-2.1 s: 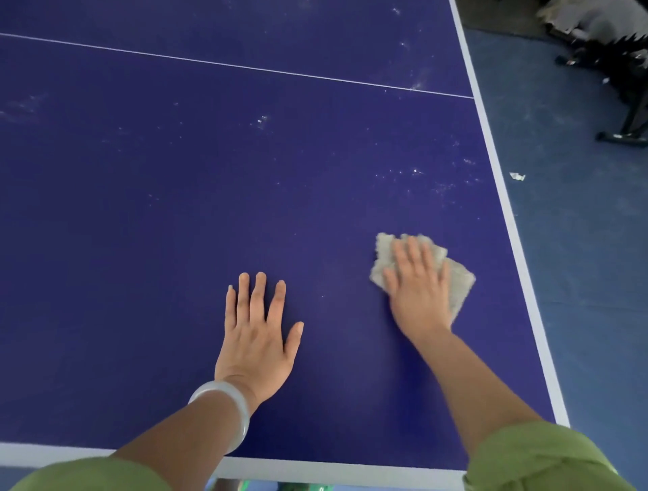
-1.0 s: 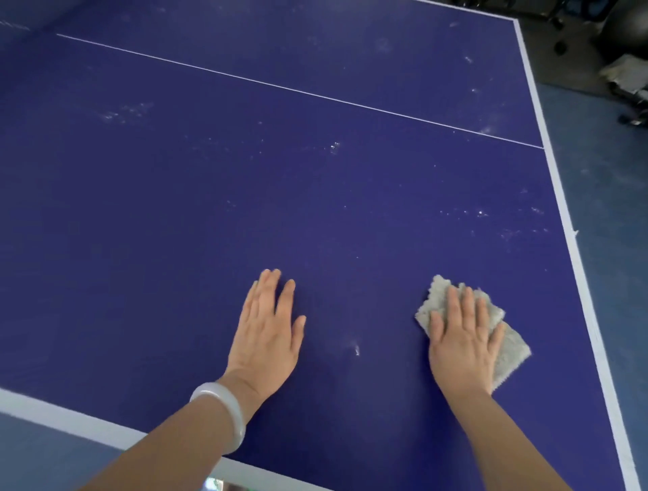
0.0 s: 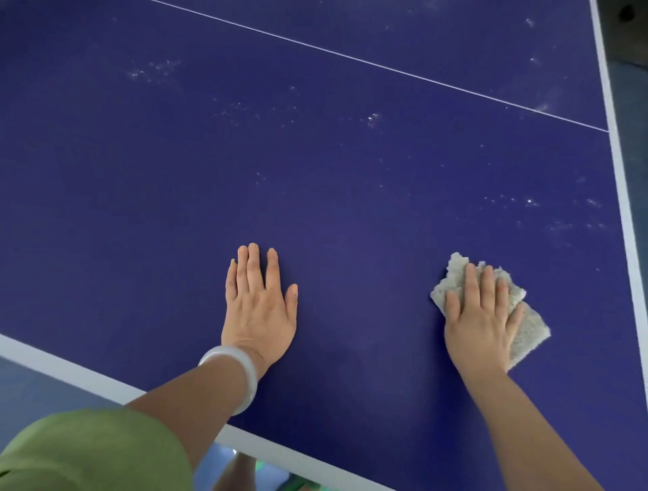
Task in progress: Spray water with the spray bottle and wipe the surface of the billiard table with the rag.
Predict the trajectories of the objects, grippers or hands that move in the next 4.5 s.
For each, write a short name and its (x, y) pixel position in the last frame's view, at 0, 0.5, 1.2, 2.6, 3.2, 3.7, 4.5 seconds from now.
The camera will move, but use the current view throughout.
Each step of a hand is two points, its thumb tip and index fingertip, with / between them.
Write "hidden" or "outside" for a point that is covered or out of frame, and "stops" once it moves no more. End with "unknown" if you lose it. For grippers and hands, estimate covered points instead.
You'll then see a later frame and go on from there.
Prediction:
gray cleaning rag: (490, 308) (490, 339) (508, 333) (573, 185) (546, 155) (522, 120) (453, 176)
left hand: (290, 283)/(267, 251) (290, 283)/(267, 250) (296, 284)/(275, 254) (470, 233)/(428, 215) (464, 234)/(424, 220) stops
right hand: (458, 295)/(475, 268) (459, 321)/(484, 297) (472, 320)/(493, 292) (548, 179)/(553, 157) (523, 152)/(523, 133) (505, 110)/(512, 99) (431, 182)/(425, 155)

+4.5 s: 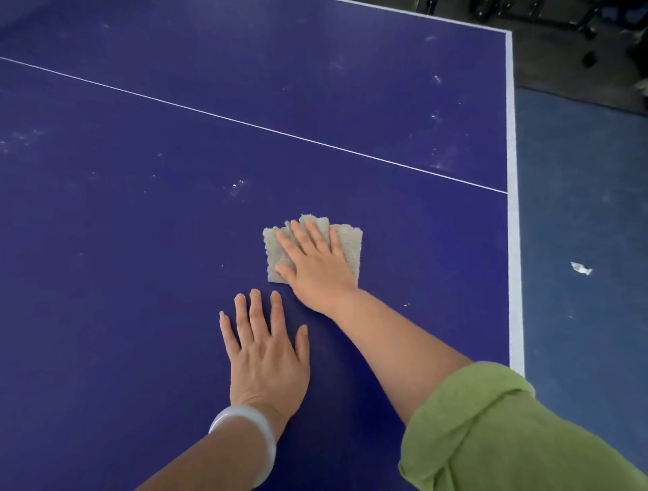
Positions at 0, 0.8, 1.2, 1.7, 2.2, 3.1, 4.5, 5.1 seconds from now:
gray cleaning rag: (313, 252) (482, 267) (439, 323) (438, 360) (418, 399) (385, 342) (286, 297) (282, 282)
left hand: (301, 328)/(271, 300) (301, 325)/(273, 295) (299, 325)/(271, 295) (301, 328)/(271, 294) (302, 328)/(272, 296) (220, 340)/(208, 298) (133, 330)/(123, 295) (130, 333)/(127, 300)
right hand: (282, 261)/(282, 229) (445, 261)/(455, 234) (404, 333)/(405, 291) (404, 375)/(402, 329) (378, 416)/(382, 364) (345, 343)/(361, 303) (253, 299)/(269, 264) (249, 273)/(274, 244)

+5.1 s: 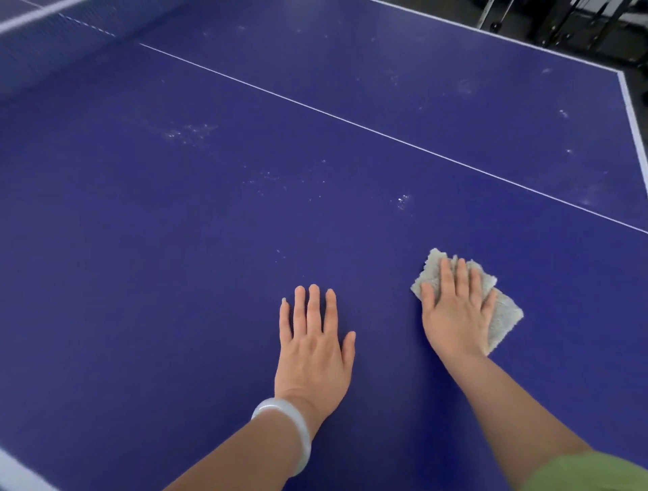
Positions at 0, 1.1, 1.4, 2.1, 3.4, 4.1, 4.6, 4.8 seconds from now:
gray cleaning rag: (467, 299) (446, 185) (363, 185) (369, 189) (403, 281) (335, 297) (301, 265) (295, 237)
left hand: (347, 332)/(324, 299) (281, 260)/(247, 238) (276, 259)/(246, 236) (274, 259)/(245, 237) (271, 259)/(246, 239) (202, 263)/(207, 233) stops
right hand: (433, 285)/(451, 260) (417, 178)/(435, 162) (341, 190)/(336, 169) (347, 198)/(341, 175) (371, 264)/(396, 244) (304, 281)/(339, 258) (271, 252)/(300, 233) (269, 235)/(282, 210)

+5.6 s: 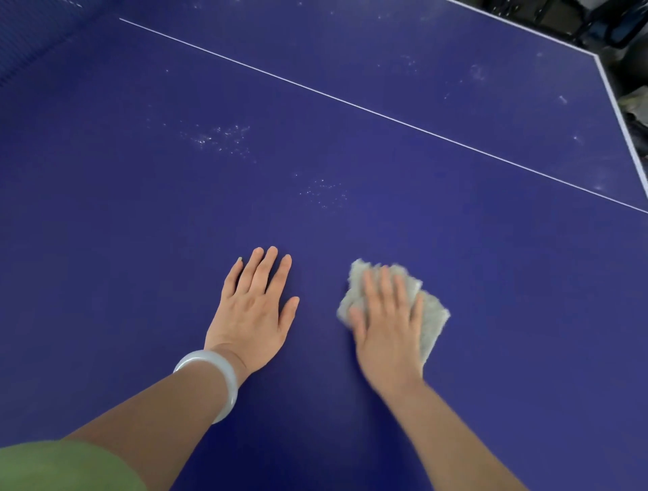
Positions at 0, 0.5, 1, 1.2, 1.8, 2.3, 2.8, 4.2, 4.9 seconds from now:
gray cleaning rag: (393, 308) (481, 247) (439, 243) (369, 234) (381, 189) (386, 141) (390, 140) (310, 202) (408, 243)
left hand: (292, 297)/(281, 260) (293, 296)/(281, 261) (293, 296)/(283, 261) (293, 298)/(284, 263) (220, 224)/(187, 207) (211, 224)/(187, 207) (212, 224)/(188, 208) (216, 226)/(188, 210) (213, 230)/(187, 209)
right hand: (364, 303)/(375, 270) (456, 235)/(473, 218) (408, 229)/(429, 211) (336, 231)/(349, 202) (351, 174)/(373, 159) (362, 127)/(379, 120) (366, 133)/(375, 118) (284, 209)/(284, 181) (384, 228)/(396, 212)

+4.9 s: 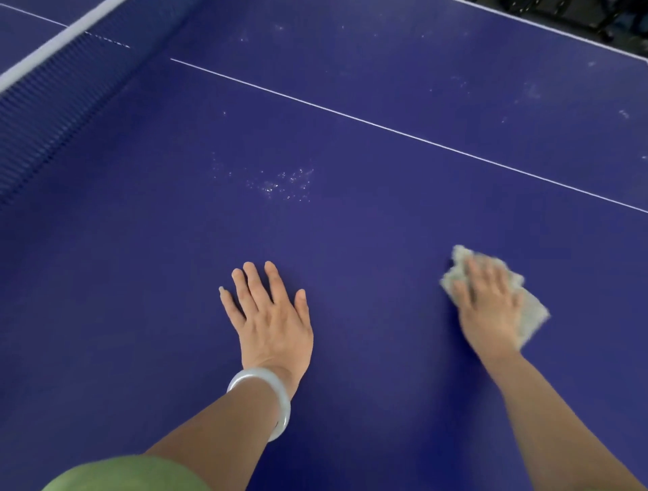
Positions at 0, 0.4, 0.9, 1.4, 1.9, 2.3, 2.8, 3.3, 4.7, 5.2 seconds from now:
gray cleaning rag: (494, 296) (401, 318) (350, 330) (332, 280) (349, 234) (340, 231) (354, 206) (343, 177) (157, 102) (201, 115)
left hand: (297, 293)/(264, 268) (294, 293)/(268, 266) (176, 270)/(154, 235) (171, 268)/(155, 236) (171, 266)/(155, 234) (175, 265)/(160, 242) (158, 201)/(129, 178) (157, 199)/(130, 178) (159, 204)/(137, 188) (135, 203)/(128, 187)
right hand: (468, 279)/(475, 258) (365, 310)/(386, 277) (314, 318)/(338, 282) (299, 270)/(319, 240) (316, 226)/(337, 199) (307, 224)/(326, 195) (328, 186)/(354, 174) (317, 167)/(332, 149) (121, 104)/(123, 86) (174, 121)/(172, 96)

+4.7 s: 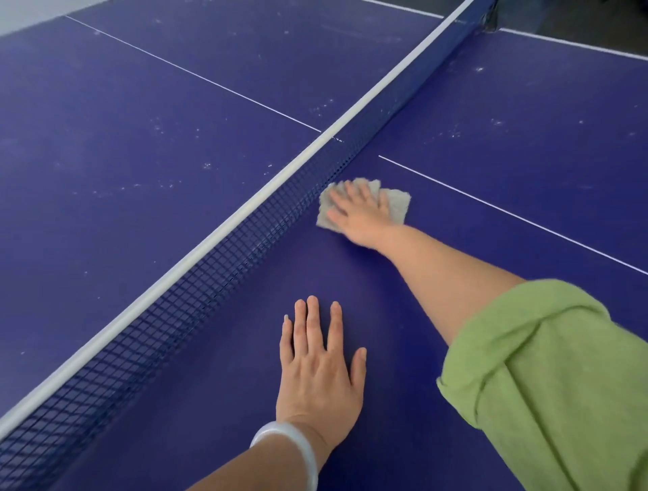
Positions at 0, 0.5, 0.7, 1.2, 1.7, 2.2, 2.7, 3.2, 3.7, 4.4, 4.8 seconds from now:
gray cleaning rag: (363, 206) (408, 228) (407, 215) (337, 200) (380, 220) (337, 264) (314, 276) (333, 314) (433, 297) (494, 392) (447, 394)
left hand: (360, 349)/(333, 310) (339, 349)/(326, 310) (275, 346)/(258, 308) (275, 349)/(261, 313) (275, 342)/(260, 298) (274, 342)/(259, 300) (223, 468)/(194, 420) (213, 476)/(180, 427) (213, 479)/(178, 428) (212, 485)/(176, 429) (214, 485)/(179, 428)
right hand: (331, 208)/(334, 185) (377, 230)/(379, 201) (377, 216)/(382, 191) (305, 199)/(313, 184) (353, 220)/(356, 195) (306, 269)/(308, 237) (281, 284)/(284, 250) (295, 312)/(306, 274) (395, 295)/(407, 264) (449, 374)/(470, 335) (407, 375)/(432, 338)

